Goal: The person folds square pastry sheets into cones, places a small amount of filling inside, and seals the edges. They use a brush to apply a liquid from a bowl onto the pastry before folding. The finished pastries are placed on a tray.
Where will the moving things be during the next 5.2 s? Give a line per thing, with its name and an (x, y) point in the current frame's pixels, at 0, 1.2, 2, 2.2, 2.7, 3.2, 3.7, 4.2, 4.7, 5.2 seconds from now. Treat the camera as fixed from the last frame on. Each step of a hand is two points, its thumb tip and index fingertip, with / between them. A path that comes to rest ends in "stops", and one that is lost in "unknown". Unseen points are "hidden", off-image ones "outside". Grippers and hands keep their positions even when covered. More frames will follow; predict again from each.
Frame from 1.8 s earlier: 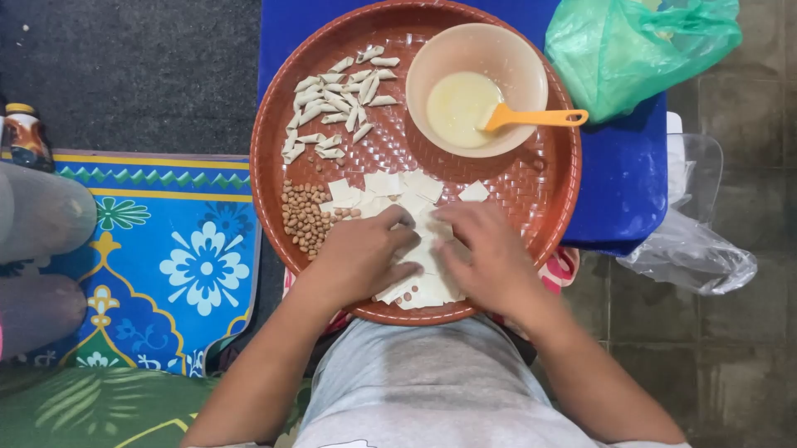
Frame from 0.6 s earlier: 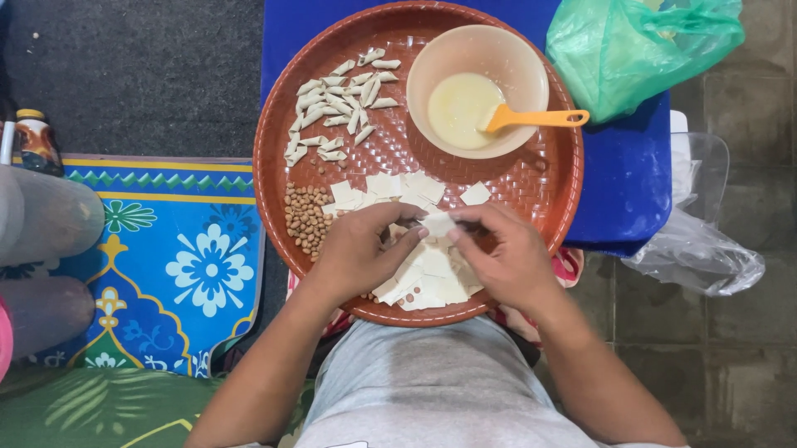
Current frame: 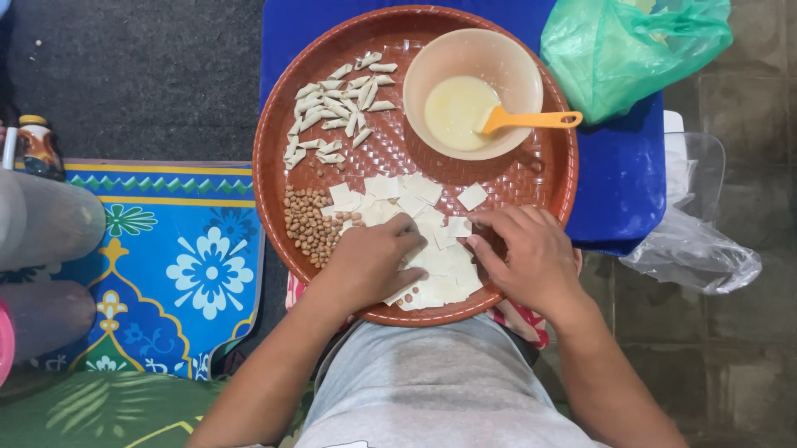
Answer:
small square pastry sheet: hidden hidden hidden (408, 211) (460, 234) (465, 224) (463, 222) (449, 234) (410, 216) (438, 226)
left hand: (417, 275)/(420, 249) (414, 222)/(413, 202) (409, 211)/(409, 207) (410, 222)/(413, 212) (447, 229)/(449, 224) (440, 227)/(438, 228) (447, 231)/(442, 219) (434, 236)/(432, 219) (384, 225)/(397, 206) (430, 231)/(425, 207)
right hand: (472, 238)/(472, 220) (471, 237)/(473, 222) (472, 237)/(475, 221) (472, 236)/(470, 220) (450, 251)/(451, 232) (474, 234)/(471, 234) (472, 232)/(496, 189) (464, 238)/(454, 219) (438, 222)/(428, 200) (449, 249)/(452, 223)

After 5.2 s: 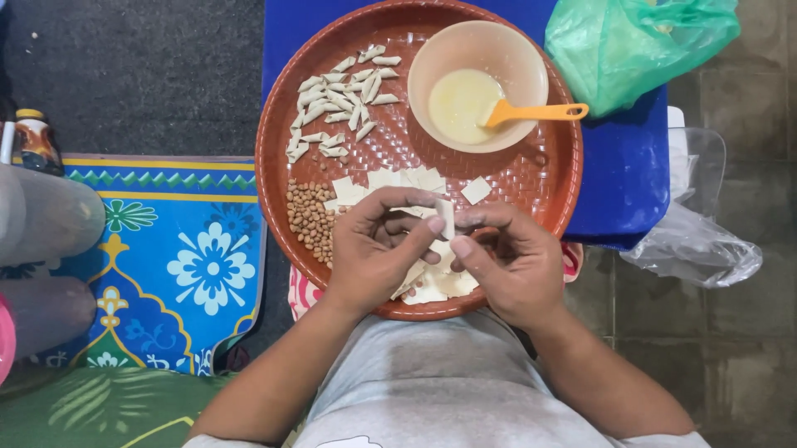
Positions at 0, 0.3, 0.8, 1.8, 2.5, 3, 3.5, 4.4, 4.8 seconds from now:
small square pastry sheet: (446, 219) (460, 219) (462, 222) (462, 219) (474, 224) (484, 222) (491, 232) (498, 228) (478, 202)
left hand: (438, 223)/(432, 199) (450, 226)/(448, 215) (456, 233)/(454, 221) (456, 233)/(461, 224) (465, 238)/(475, 226) (487, 240)/(480, 218) (481, 249)/(490, 227) (492, 246)/(493, 243) (466, 213)/(465, 181)
right hand: (457, 242)/(459, 216) (464, 244)/(469, 226) (456, 242)/(467, 226) (464, 241)/(472, 228) (480, 236)/(487, 224) (506, 236)/(501, 227) (502, 244)/(506, 222) (509, 240)/(515, 231) (494, 194)/(486, 176)

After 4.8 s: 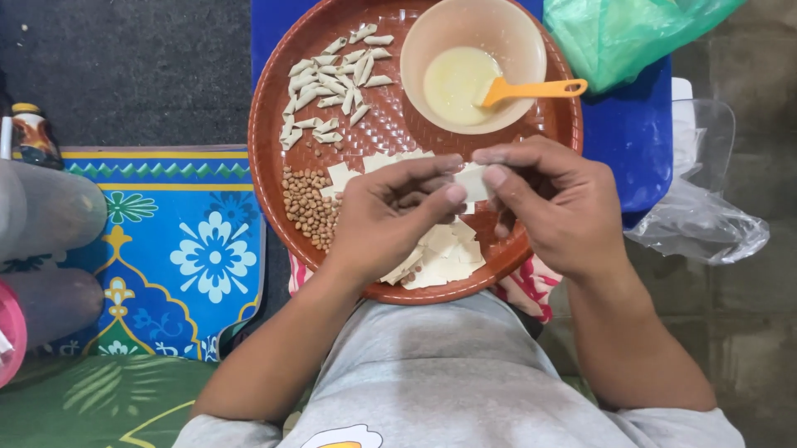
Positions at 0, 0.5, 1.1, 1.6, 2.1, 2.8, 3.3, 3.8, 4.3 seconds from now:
orange pastry brush: (523, 91) (523, 91) (523, 91) (482, 76) (531, 56) (528, 89) (529, 82) (533, 86) (542, 80)
small square pastry sheet: (472, 183) (449, 168) (431, 150) (408, 98) (438, 85) (447, 85) (441, 82) (449, 87) (457, 87)
left hand: (460, 195)/(459, 162) (439, 174)/(438, 165) (424, 157)/(423, 145) (401, 104)/(403, 90) (431, 87)/(426, 79) (434, 91)/(432, 73) (424, 82)/(423, 72) (434, 81)/(425, 77) (448, 85)/(440, 78)
right hand: (488, 174)/(480, 156) (461, 163)/(466, 134) (538, 88)/(571, 57) (485, 71)/(481, 56) (570, 69)/(556, 51) (560, 97)/(545, 84) (556, 91)/(544, 89) (565, 106)/(548, 89) (585, 102)/(563, 80)

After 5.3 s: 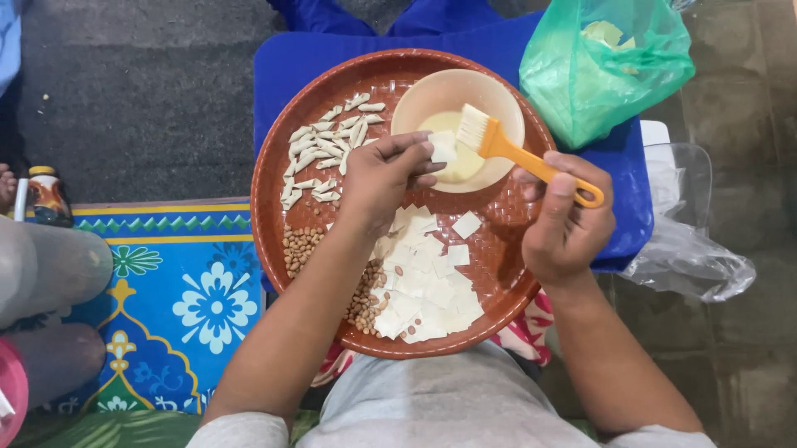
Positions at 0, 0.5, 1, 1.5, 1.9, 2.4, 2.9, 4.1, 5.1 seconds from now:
right hand: (563, 175)/(543, 156) (558, 176)/(540, 162) (556, 185)/(539, 167) (560, 187)/(545, 169) (564, 189)/(553, 171) (560, 180)/(550, 166) (561, 184)/(549, 168) (570, 186)/(558, 170) (566, 181)/(557, 166)

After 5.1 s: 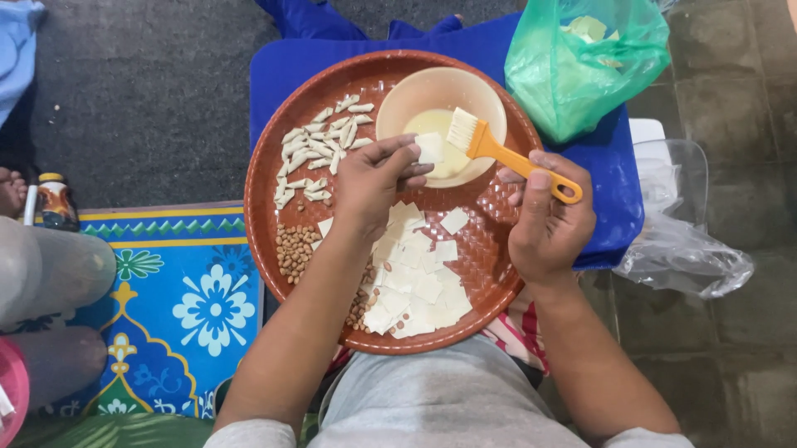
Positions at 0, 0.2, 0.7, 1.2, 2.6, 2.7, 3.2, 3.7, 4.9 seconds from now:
orange pastry brush: (507, 157) (497, 149) (491, 134) stops
small square pastry sheet: (428, 148) (427, 152) (354, 159) (421, 139) (437, 180) stops
left hand: (418, 150)/(413, 143) (417, 153)/(412, 145) (339, 158)/(334, 145) (414, 141)/(403, 115) (427, 183)/(420, 175) (429, 185)/(421, 177) (428, 192)/(420, 176) (438, 193)/(425, 179) (436, 188)/(423, 169)
right hand: (542, 170)/(533, 157) (522, 160)/(518, 146) (511, 175)/(552, 142) (409, 258)/(404, 248) (441, 189)/(445, 181) (440, 188)/(442, 184) (449, 185)/(444, 182) (455, 189)/(450, 181) (449, 205)/(442, 181)

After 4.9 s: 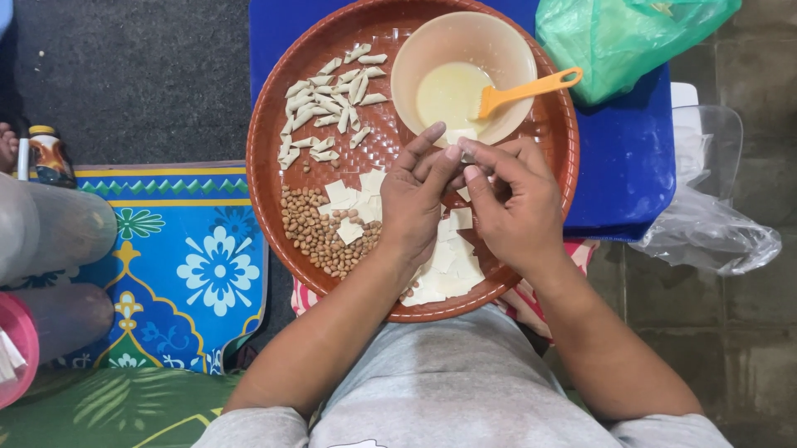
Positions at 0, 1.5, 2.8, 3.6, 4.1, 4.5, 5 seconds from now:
small square pastry sheet: (461, 142) (458, 149) (462, 160) (473, 155) stops
left hand: (455, 151)/(441, 129) (451, 156)/(435, 135) (465, 169)/(459, 155) (480, 161)/(475, 145) (481, 164)/(468, 157) (478, 168)/(460, 163) (477, 167)/(466, 160)
right hand: (471, 169)/(466, 142) (467, 175)/(473, 155) (478, 172)/(487, 161) (486, 174)/(487, 147) stops

